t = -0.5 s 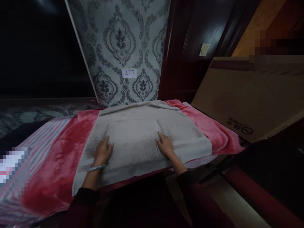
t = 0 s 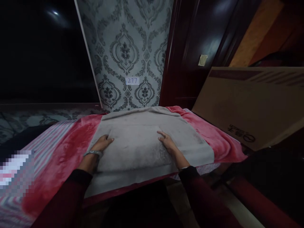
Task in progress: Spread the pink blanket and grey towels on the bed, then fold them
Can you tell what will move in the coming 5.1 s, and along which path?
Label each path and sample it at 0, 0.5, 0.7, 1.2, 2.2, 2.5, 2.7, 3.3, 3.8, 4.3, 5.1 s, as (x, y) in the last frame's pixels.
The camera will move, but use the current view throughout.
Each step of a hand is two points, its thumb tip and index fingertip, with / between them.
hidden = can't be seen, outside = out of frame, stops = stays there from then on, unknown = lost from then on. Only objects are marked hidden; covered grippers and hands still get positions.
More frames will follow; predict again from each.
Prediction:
folded grey towel: (135, 146) (131, 147) (133, 147) (134, 149) (130, 146) (131, 144) (130, 143) (126, 149) (124, 152) (122, 151) (123, 155)
left hand: (115, 138)/(114, 137) (120, 124)/(120, 119) (130, 129)/(130, 124) (133, 129)/(133, 124) (117, 137)/(116, 133) unknown
right hand: (159, 138)/(156, 131) (148, 158)/(146, 150) (138, 147)/(136, 139) (129, 155)/(128, 144) (149, 144)/(150, 137) (159, 137)/(159, 134) (158, 139)/(157, 138) (150, 146)/(149, 142) (150, 151)/(149, 148) (152, 156)/(152, 149) (122, 166)/(117, 154)

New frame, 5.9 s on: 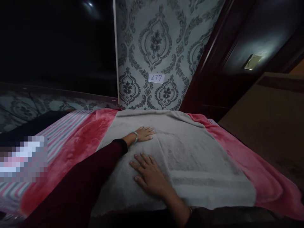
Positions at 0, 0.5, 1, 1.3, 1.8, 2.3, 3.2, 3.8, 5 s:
folded grey towel: (134, 163) (131, 164) (134, 162) (135, 164) (134, 162) (132, 165) (130, 164) (148, 169) (152, 164)
left hand: (152, 139)/(155, 135) (139, 146)/(142, 137) (133, 133)/(134, 128) (129, 155)/(134, 146) (117, 160)/(117, 150) (105, 164)/(103, 154) (107, 164)/(107, 152) (114, 172)/(114, 158) (145, 132)/(140, 129)
right hand: (133, 179)/(130, 163) (126, 183)/(123, 166) (127, 198)/(122, 178) (126, 202)/(121, 182) (148, 192)/(144, 177) (172, 189)/(169, 179) (157, 187)/(158, 173) (178, 170)/(178, 164) (183, 170)/(180, 160)

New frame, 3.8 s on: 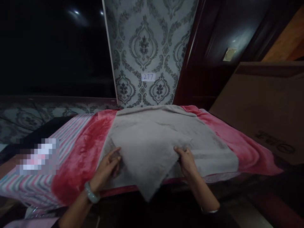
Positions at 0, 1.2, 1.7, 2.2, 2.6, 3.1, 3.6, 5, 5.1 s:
folded grey towel: (149, 151) (152, 149) (153, 126) (151, 147) (151, 144) (153, 144) (153, 146) (153, 145) (150, 146)
left hand: (122, 154)/(120, 147) (144, 125)/(139, 124) (126, 116)/(126, 115) (129, 134)/(126, 137) (132, 131)/(130, 126) (150, 140)/(150, 131) (149, 138)/(148, 130) (150, 146)/(151, 137) (153, 151)/(154, 141)
right hand: (172, 148)/(173, 145) (176, 147)/(175, 142) (186, 135)/(179, 131) (183, 149)/(180, 145) (173, 141)/(172, 134) (154, 142)/(156, 133) (166, 140)/(166, 135) (166, 145)/(165, 136) (162, 149)/(161, 140)

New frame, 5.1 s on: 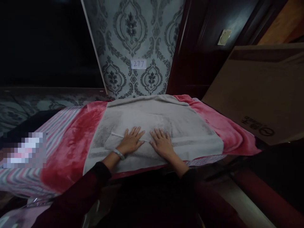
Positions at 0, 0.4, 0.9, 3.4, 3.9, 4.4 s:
folded grey towel: (140, 136) (137, 137) (139, 136) (145, 134) (146, 133) (144, 134)
left hand: (143, 141)/(144, 131) (122, 141)/(120, 132) (111, 153)/(114, 135) (127, 118)/(124, 119) (124, 119)/(121, 117) (139, 129)/(137, 121)
right hand: (151, 138)/(151, 129) (155, 147)/(153, 137) (166, 158)/(156, 144) unknown

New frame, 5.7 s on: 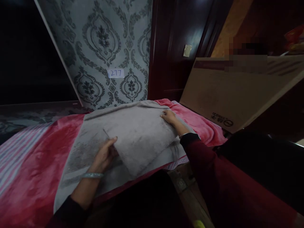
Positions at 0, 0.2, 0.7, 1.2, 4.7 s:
folded grey towel: (142, 137) (147, 143) (148, 146) (149, 152) outside
left hand: (118, 140)/(119, 141) (128, 150)/(128, 151) (130, 147)/(130, 146) (120, 158)/(121, 155) (283, 133)/(281, 127)
right hand: (161, 117)/(161, 113) (168, 127)/(167, 123) (166, 162)/(159, 164) (167, 164)/(162, 162) outside

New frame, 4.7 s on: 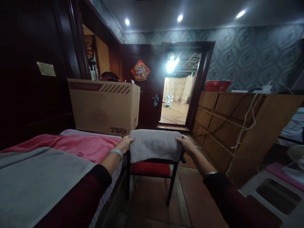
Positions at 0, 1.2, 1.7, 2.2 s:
folded grey towel: (155, 145) (156, 148) (141, 154) hidden
left hand: (138, 138)/(137, 134) (146, 146)/(146, 134) outside unknown

